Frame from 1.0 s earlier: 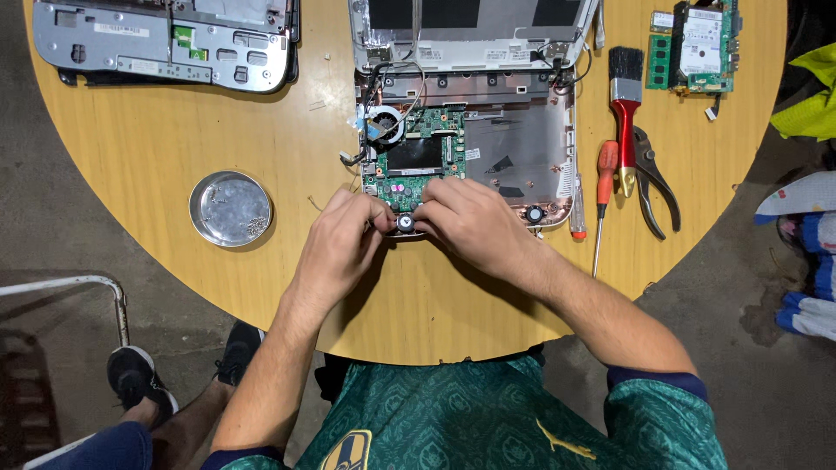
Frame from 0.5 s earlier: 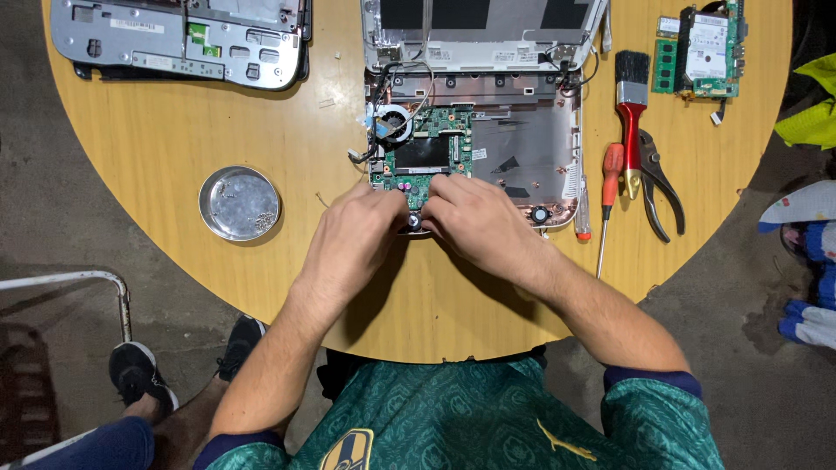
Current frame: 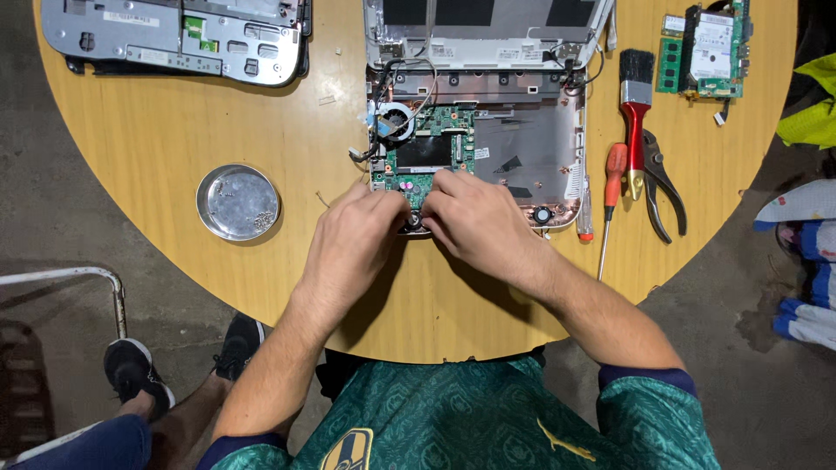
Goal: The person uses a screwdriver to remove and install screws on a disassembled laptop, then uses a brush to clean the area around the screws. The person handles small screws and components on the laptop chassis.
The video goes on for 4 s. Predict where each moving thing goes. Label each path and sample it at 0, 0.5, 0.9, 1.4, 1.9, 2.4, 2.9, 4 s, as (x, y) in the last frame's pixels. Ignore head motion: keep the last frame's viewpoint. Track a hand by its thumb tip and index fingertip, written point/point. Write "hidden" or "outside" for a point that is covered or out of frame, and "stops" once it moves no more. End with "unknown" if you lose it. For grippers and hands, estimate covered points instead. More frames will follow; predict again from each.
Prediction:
thin speaker wire: hidden hidden (458, 220) (460, 215) (456, 205) (460, 206) (436, 211) (435, 210)
right hand: (429, 220)/(437, 217) (428, 218)/(437, 218) (493, 236)/(493, 226) (485, 221)/(484, 220) (482, 195)/(484, 195) (500, 205)/(511, 206) (455, 220)/(449, 213) (436, 239)/(436, 220)

